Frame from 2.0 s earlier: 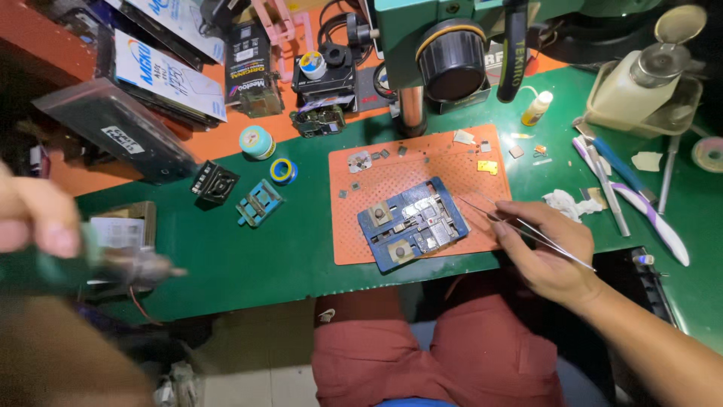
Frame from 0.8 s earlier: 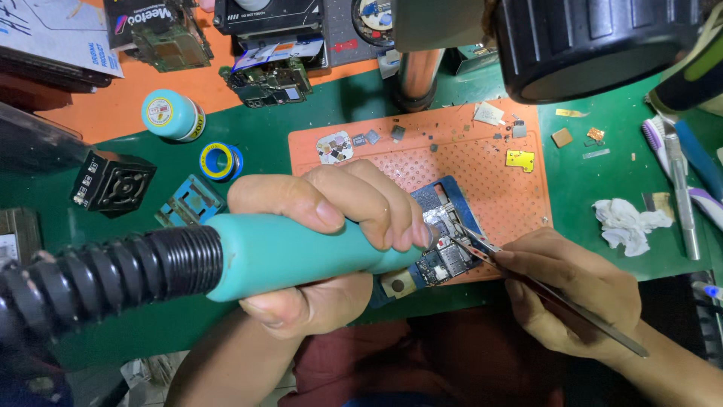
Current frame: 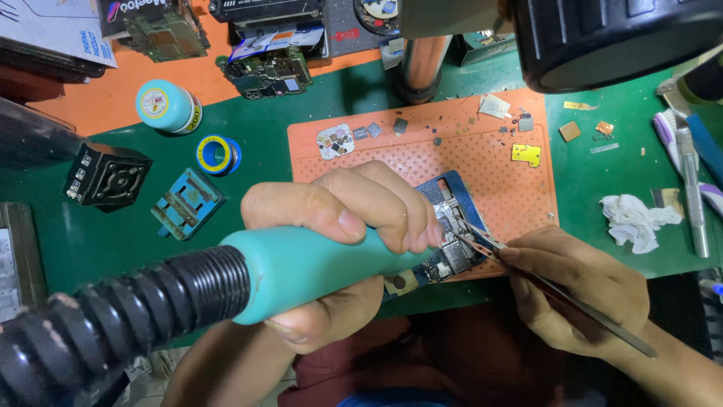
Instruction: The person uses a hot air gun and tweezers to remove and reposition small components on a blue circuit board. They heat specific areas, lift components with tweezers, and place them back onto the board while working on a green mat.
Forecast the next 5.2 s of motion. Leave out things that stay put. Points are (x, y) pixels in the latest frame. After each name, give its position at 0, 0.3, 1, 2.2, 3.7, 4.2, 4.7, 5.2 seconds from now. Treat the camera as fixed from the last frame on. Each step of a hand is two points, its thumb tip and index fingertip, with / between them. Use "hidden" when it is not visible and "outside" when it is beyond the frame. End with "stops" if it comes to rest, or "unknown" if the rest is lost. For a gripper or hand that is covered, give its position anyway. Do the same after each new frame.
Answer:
teal hot air gun: (322, 266) (325, 267) (328, 267) (324, 269) hidden hidden hidden (335, 295)
metal tweezers: (556, 291) (556, 291) (556, 291) (552, 293) (511, 179) (504, 165) (582, 300) (564, 294)
left hand: (281, 326)/(338, 230) (286, 325)/(345, 233) (291, 331)/(349, 233) (297, 325)/(344, 237) unknown
right hand: (516, 279)/(507, 254) (519, 282)/(503, 253) (516, 276)/(506, 254) (513, 282)/(508, 255) (513, 188)/(501, 170) (509, 178)/(501, 160) (538, 277)/(527, 252) (522, 283)/(516, 262)

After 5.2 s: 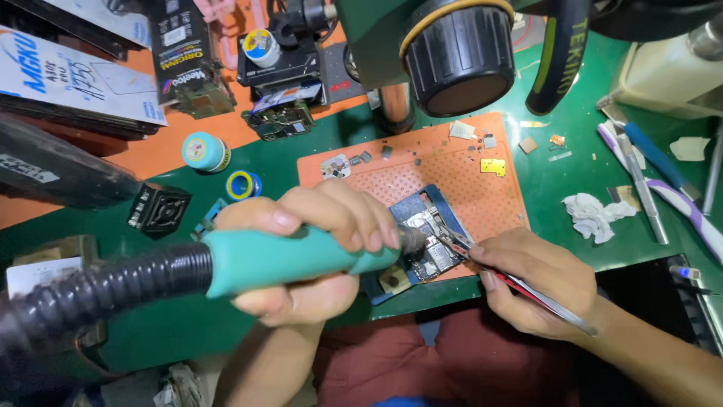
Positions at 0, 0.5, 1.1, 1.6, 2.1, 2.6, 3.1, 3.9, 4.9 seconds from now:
teal hot air gun: (299, 254) (333, 256) (332, 254) (332, 247) (329, 246) (324, 251) (324, 251) (306, 242) (297, 235)
metal tweezers: (517, 283) (517, 284) (515, 285) (513, 284) (510, 283) (509, 284) (510, 285) (507, 285) (497, 284)
left hand: (234, 308)/(284, 231) (302, 302)/(330, 237) (313, 290)/(333, 238) (325, 269)/(336, 235) (326, 271)/(336, 234) (326, 272)/(334, 240) (324, 270)/(332, 238) (304, 263)/(312, 231) (293, 243)/(307, 227)

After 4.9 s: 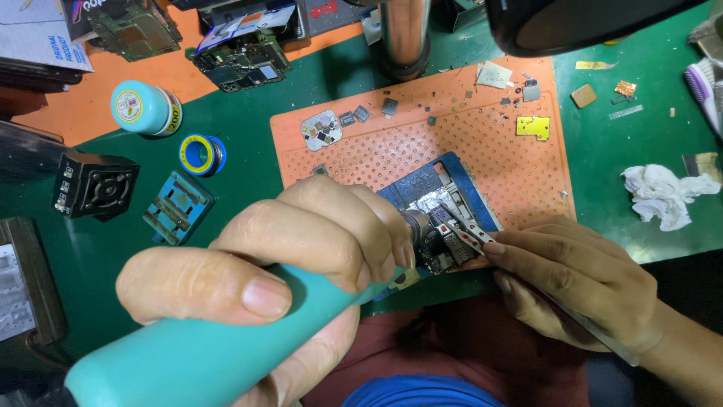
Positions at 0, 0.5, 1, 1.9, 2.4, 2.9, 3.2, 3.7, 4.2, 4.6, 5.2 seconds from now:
teal hot air gun: hidden hidden (228, 341) (237, 337) (254, 333) (267, 336) (263, 338) (262, 340) (262, 339) (260, 341) (271, 337)
right hand: (501, 280)/(491, 252) (501, 280)/(491, 251) (501, 279)/(491, 253) (503, 278)/(495, 248) (506, 278)/(498, 245) (504, 275)/(498, 245) (507, 276)/(500, 244) (506, 276)/(502, 243) (504, 276)/(498, 247) (507, 278)/(500, 247) (510, 278)/(507, 243)

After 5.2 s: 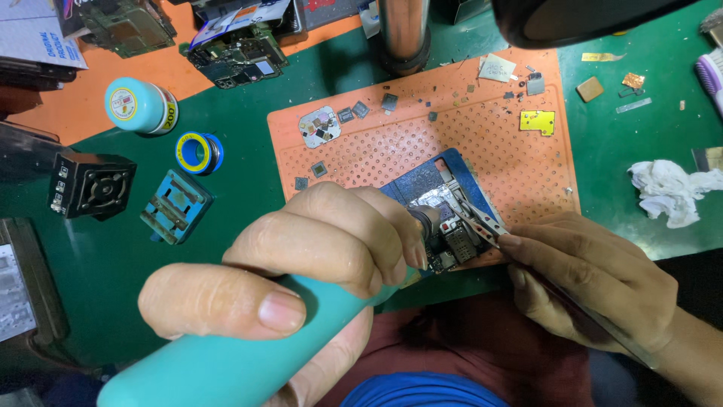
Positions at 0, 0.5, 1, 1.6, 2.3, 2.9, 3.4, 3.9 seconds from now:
teal hot air gun: hidden hidden hidden outside (106, 349) (192, 386) (205, 387) hidden
metal tweezers: (554, 287) (574, 281) (578, 272) (477, 193) (504, 243) (537, 293) (540, 258) (510, 265)
blue holder with circuit board: (429, 217) (429, 217) (429, 217) (368, 285) (399, 246) (415, 210) stops
right hand: (512, 277)/(509, 241) (535, 275)/(531, 238) (544, 267)/(515, 233) (478, 276)/(444, 207) (404, 308)/(491, 228) (499, 289)/(496, 270) (483, 285)/(512, 236) (428, 306)/(487, 240)

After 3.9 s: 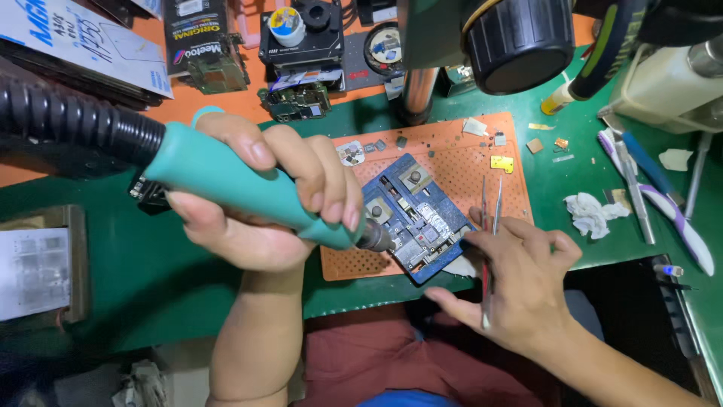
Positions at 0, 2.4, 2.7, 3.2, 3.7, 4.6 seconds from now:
teal hot air gun: (251, 190) outside (199, 190) (342, 198) (343, 192) (357, 190)
metal tweezers: (489, 251) (563, 237) (526, 263) (501, 280) (508, 281) (502, 275)
left hand: (178, 195)/(260, 164) outside (97, 235)/(198, 167) (312, 222)/(347, 189) (345, 198)/(348, 194) (359, 197)/(360, 190)
right hand: (427, 287)/(472, 232) (538, 223)/(530, 201) (511, 270)/(491, 235) (481, 284)/(476, 258) (476, 273)/(478, 256) (475, 275)/(470, 254)

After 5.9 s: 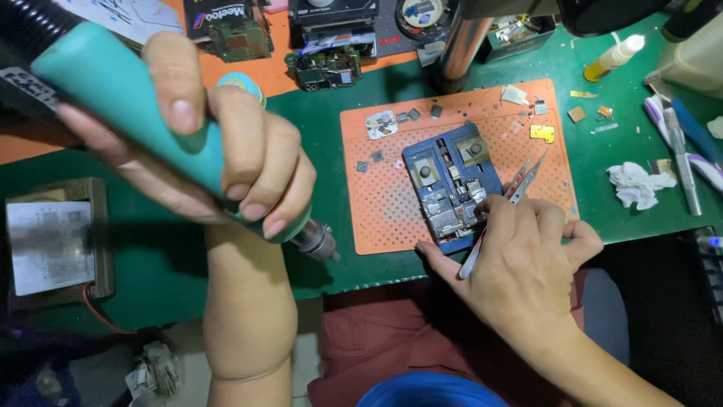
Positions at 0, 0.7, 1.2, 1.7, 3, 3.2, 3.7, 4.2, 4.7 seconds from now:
teal hot air gun: (175, 136) (77, 148) (114, 138) (118, 140) (273, 134) (340, 166) (440, 178) (433, 171) (432, 177)
metal tweezers: (497, 220) (468, 253) (588, 246) outside (518, 238) (549, 282) (508, 283) (512, 273) (523, 273)
blue holder with circuit board: (455, 188) (377, 235) (377, 235) (377, 235) (444, 186) stops
flat white wipe: hidden (482, 219) (504, 228) (711, 164) (710, 138) (710, 138) hidden hidden hidden
crumpled white tissue: (637, 184) (637, 184) (637, 184) (673, 170) (667, 162) stops
left hand: (71, 103)/(180, 132) outside/(77, 133) outside/(124, 118) (5, 119)/(138, 123) (198, 133)/(281, 110) (283, 190)/(340, 148) (438, 198)/(435, 174) (437, 185)/(429, 168) (432, 195)/(431, 176)
right hand: (420, 246)/(496, 214) (402, 320)/(445, 244) (561, 227)/(567, 232) outside (435, 265)/(498, 233) (526, 270)/(528, 257) (493, 275)/(499, 252) (500, 264)/(503, 247) (503, 265)/(495, 252)

